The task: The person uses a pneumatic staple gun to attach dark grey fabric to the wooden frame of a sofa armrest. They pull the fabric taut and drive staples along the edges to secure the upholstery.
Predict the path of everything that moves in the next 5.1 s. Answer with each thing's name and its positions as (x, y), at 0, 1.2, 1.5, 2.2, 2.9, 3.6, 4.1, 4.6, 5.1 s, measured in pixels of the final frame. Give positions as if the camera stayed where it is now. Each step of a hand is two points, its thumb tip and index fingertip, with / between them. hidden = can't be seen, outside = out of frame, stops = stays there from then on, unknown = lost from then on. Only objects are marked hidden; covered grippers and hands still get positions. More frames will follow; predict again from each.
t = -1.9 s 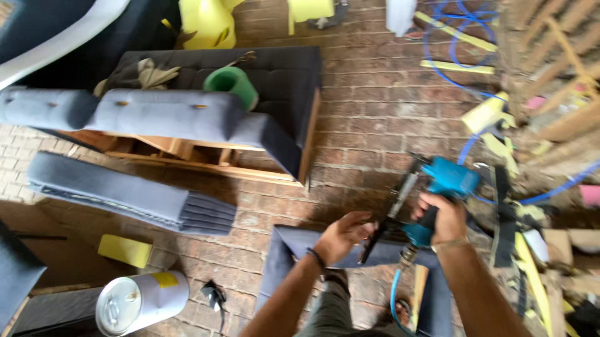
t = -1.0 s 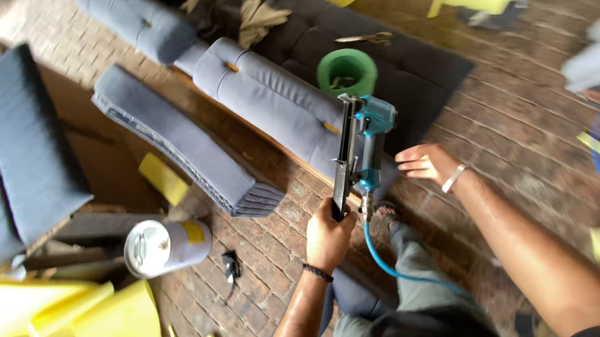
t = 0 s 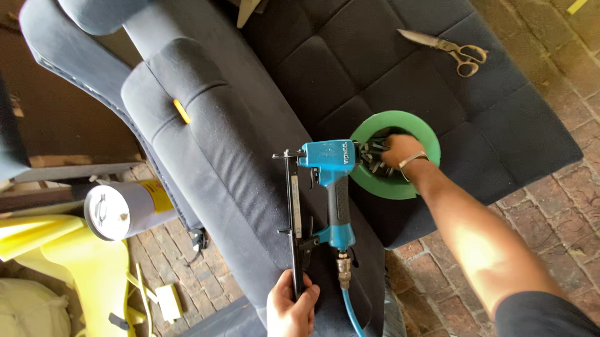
blue pneumatic staple gun: (326, 187) (322, 178) (318, 207) outside outside outside outside outside outside
strip of metal staples: hidden (400, 142) (453, 274) outside outside outside stops
left hand: (316, 285)/(308, 285) (310, 273)/(306, 274) (307, 278)/(300, 279) outside outside outside outside outside outside
right hand: (382, 156)/(389, 152) (394, 146)/(398, 138) (472, 259)/(467, 247) outside outside outside outside outside outside

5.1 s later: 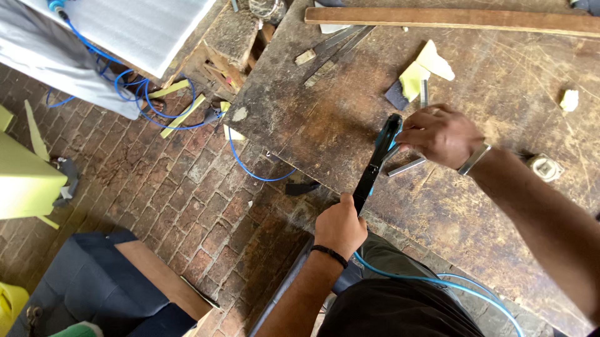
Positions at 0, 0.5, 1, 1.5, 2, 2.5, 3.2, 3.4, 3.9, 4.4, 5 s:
blue pneumatic staple gun: (381, 154) (374, 166) (344, 159) outside outside outside outside outside outside outside outside
dark grey armrest fabric cover: (295, 276) (295, 276) (295, 276) (295, 276) (295, 276) (295, 276) (295, 276) (295, 276) (295, 276) (295, 276) outside
left hand: (360, 218)/(346, 204) (358, 218)/(347, 207) (340, 244)/(332, 241) outside outside outside outside outside outside outside outside
right hand: (408, 141)/(398, 138) (387, 149)/(377, 143) (362, 149)/(355, 150) outside/(230, 333) outside outside outside outside outside outside outside

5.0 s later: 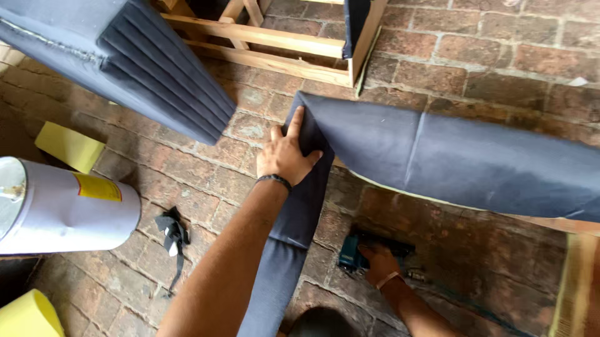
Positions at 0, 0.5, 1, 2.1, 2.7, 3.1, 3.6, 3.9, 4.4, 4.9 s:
blue pneumatic staple gun: (367, 253) (357, 255) (357, 255) (354, 236) (346, 191) (347, 175) (354, 174) (344, 173) (339, 179) (340, 172)
dark grey armrest fabric cover: (459, 161) (463, 154) (457, 152) (458, 157) (458, 156) (458, 151) (457, 151) (454, 153) (451, 153) (448, 152)
left hand: (319, 158)/(296, 105) (321, 159)/(296, 104) (331, 153)/(300, 101) (300, 132)/(293, 90) (297, 127)/(291, 90) (299, 128)/(291, 89) (310, 143)/(291, 93) (305, 142)/(294, 101) stops
right hand: (367, 265)/(355, 244) (335, 141)/(335, 147) (331, 147)/(336, 138) (359, 250)/(365, 224) (357, 188)/(342, 185) (351, 164)/(340, 161) (351, 161)/(342, 162) (340, 168)/(331, 169) (339, 172)/(331, 173) (343, 166)/(333, 164)

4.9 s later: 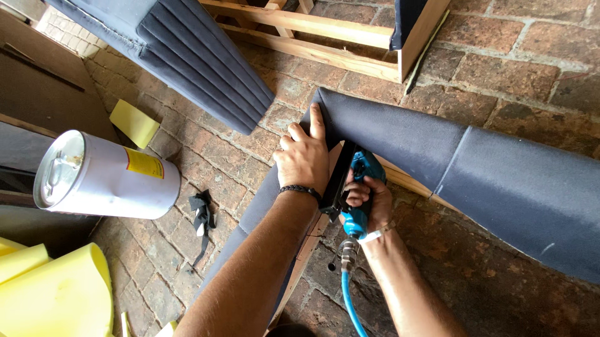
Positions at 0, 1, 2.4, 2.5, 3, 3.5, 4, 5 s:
blue pneumatic staple gun: (356, 187) (371, 213) (368, 246) (368, 246) (367, 236) (408, 264) (432, 233) (385, 212)
dark grey armrest fabric cover: (502, 183) (517, 178) (574, 197) (579, 209) (576, 206) (578, 211) (594, 209) (572, 202)
left hand: (318, 145)/(311, 101) (338, 142)/(315, 79) (440, 165)/(481, 124) (436, 156)/(473, 124) (429, 161)/(467, 124) (435, 148)/(463, 126) (439, 149)/(466, 127) (393, 134)/(422, 106)
right hand: (364, 179)/(353, 175) (369, 223)/(384, 198) (449, 167)/(464, 161) (437, 187)/(438, 184) (367, 255)/(361, 228) (407, 252)/(399, 249) (439, 222)/(436, 228) (395, 202)/(398, 214)

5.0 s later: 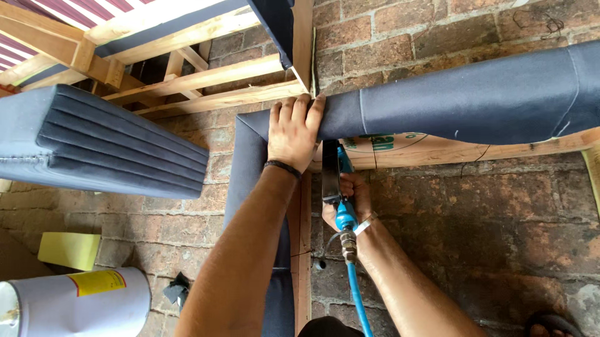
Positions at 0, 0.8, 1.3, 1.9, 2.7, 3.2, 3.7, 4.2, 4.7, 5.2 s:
blue pneumatic staple gun: (337, 183) (313, 186) (364, 201) (434, 232) (434, 232) (419, 220) (471, 228) (570, 170) outside outside
dark grey armrest fabric cover: (455, 105) (447, 104) (459, 106) (469, 105) (420, 105) (434, 101) (438, 104) (446, 100) (451, 100) (489, 96)
left hand: (313, 123)/(321, 90) (280, 109)/(294, 103) (284, 99)/(297, 99) (457, 62)/(433, 70) (529, 112)/(564, 41) (530, 89)/(566, 45) (522, 104)/(580, 49) (528, 93)/(578, 49) (545, 116)/(599, 41) outside
right hand: (345, 176)/(354, 185) (318, 178)/(330, 186) (353, 194)/(358, 204) (580, 117)/(563, 102) (507, 112)/(504, 113) (401, 246)/(406, 223) (449, 227)/(442, 227) (534, 161)/(526, 175) (576, 182)/(558, 163) outside

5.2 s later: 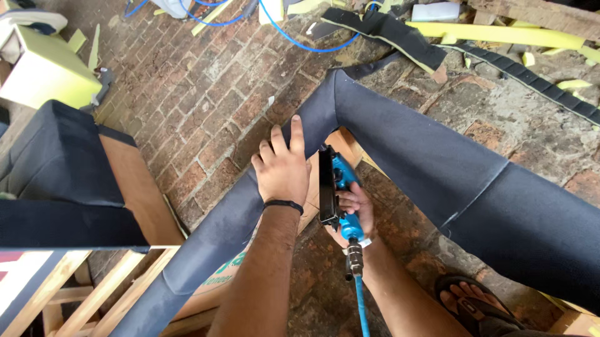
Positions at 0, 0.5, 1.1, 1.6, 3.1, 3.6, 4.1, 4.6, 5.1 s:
blue pneumatic staple gun: (337, 190) (330, 194) (313, 212) (346, 174) (262, 324) (262, 324) (311, 295) (270, 275) (246, 264)
dark grey armrest fabric cover: (230, 220) (222, 223) (215, 220) (222, 210) (241, 217) (235, 208) (224, 214) stops
left hand: (302, 158)/(294, 116) (298, 168)/(290, 117) (262, 193)/(242, 166) (243, 189)/(238, 172) (204, 215)/(207, 210) (229, 239)/(206, 201) (230, 237)/(208, 207) stops
right hand: (354, 183)/(334, 183) (344, 179)/(339, 191) (327, 197)/(309, 205) (365, 168)/(354, 171) (253, 251)/(249, 235) (242, 211)/(239, 216) (331, 307)/(320, 285) (301, 256)/(287, 256) (283, 240)/(284, 243)

